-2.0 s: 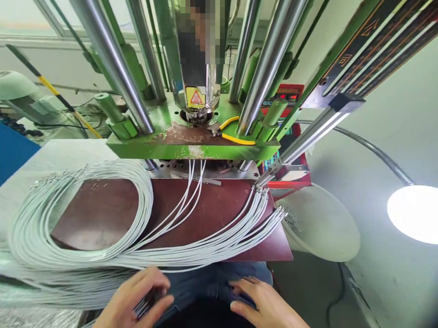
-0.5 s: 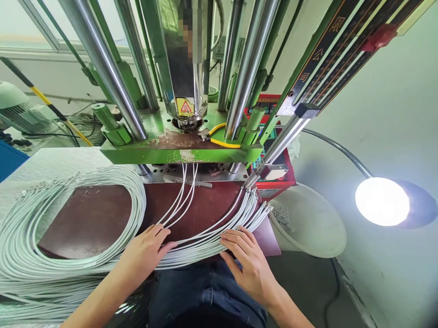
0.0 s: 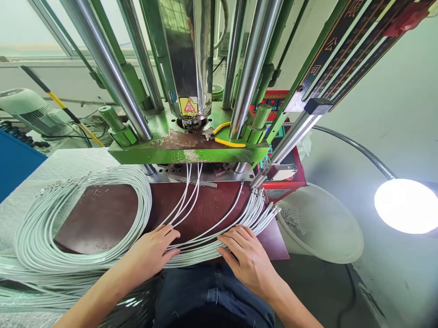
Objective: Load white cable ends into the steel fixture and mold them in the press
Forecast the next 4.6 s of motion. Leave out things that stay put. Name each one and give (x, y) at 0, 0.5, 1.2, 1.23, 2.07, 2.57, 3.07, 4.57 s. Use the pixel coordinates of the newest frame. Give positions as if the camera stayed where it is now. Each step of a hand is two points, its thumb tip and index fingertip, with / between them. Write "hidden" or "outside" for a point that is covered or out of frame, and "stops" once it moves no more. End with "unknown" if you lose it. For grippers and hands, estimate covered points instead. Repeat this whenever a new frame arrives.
bunch of white cables with metal plugs: (222, 230) (222, 230) (221, 228) (221, 228) (218, 206) (236, 225) (251, 260) (223, 264)
left hand: (175, 248)/(179, 244) (175, 248)/(178, 245) (178, 248)/(179, 246) (178, 248)/(179, 246) (178, 234)/(179, 232) (221, 244)/(217, 264) unknown
right hand: (220, 250)/(215, 241) (220, 251)/(216, 242) (218, 253)/(214, 242) (218, 252)/(214, 242) (213, 255)/(211, 239) (236, 235)/(234, 225) (244, 231)/(228, 243) (212, 189)/(213, 188)

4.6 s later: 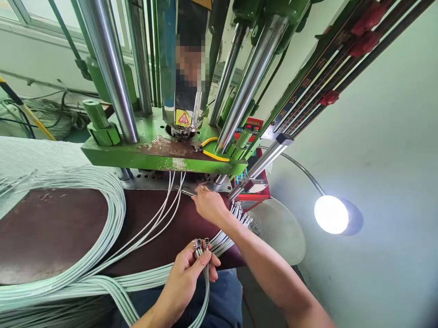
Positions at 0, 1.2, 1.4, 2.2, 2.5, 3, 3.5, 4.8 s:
flat steel fixture bar: (194, 194) (220, 229) (224, 228) (224, 230) (223, 231) (228, 225) (225, 228) (229, 228)
bunch of white cables with metal plugs: (205, 273) (218, 278) (223, 280) (222, 283) (222, 283) (224, 280) (223, 279) (223, 272)
left hand: (214, 249)/(215, 256) (242, 255)/(232, 279) (240, 253)/(235, 272) (237, 253)/(225, 271) (239, 252)/(226, 271) (233, 249)/(225, 258) (227, 244)/(221, 261) (227, 240)/(217, 252)
right hand: (194, 198)/(195, 197) (224, 236)/(212, 228) (226, 234)/(214, 227) (225, 236)/(213, 238) (225, 236)/(213, 229) (229, 233)/(221, 239) (227, 234)/(215, 229) (225, 246)/(212, 234)

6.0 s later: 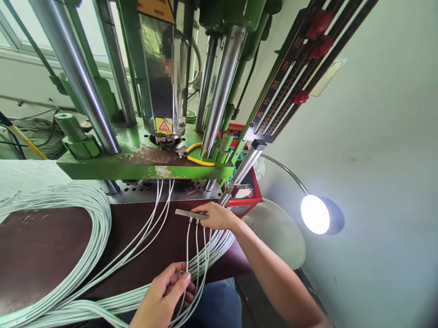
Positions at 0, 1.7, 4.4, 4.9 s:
flat steel fixture bar: (192, 215) (190, 209) (190, 209) (196, 205)
bunch of white cables with metal plugs: (197, 255) (200, 244) stops
bunch of white cables with molded ends: (155, 219) (163, 210) hidden hidden
left hand: (193, 276)/(193, 275) (167, 206)/(171, 209) (121, 230)/(109, 246) (197, 235)/(190, 227)

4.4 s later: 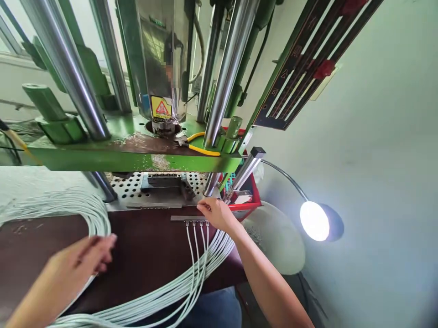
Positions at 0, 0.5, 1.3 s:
flat steel fixture bar: (189, 218) (195, 212) (186, 195)
bunch of white cables with metal plugs: (199, 255) (197, 250) (190, 239)
left hand: (119, 241)/(106, 257) (197, 244)/(190, 236) (200, 260)/(198, 274)
right hand: (199, 208)/(196, 208) (196, 215)/(194, 211) (197, 201)/(194, 198)

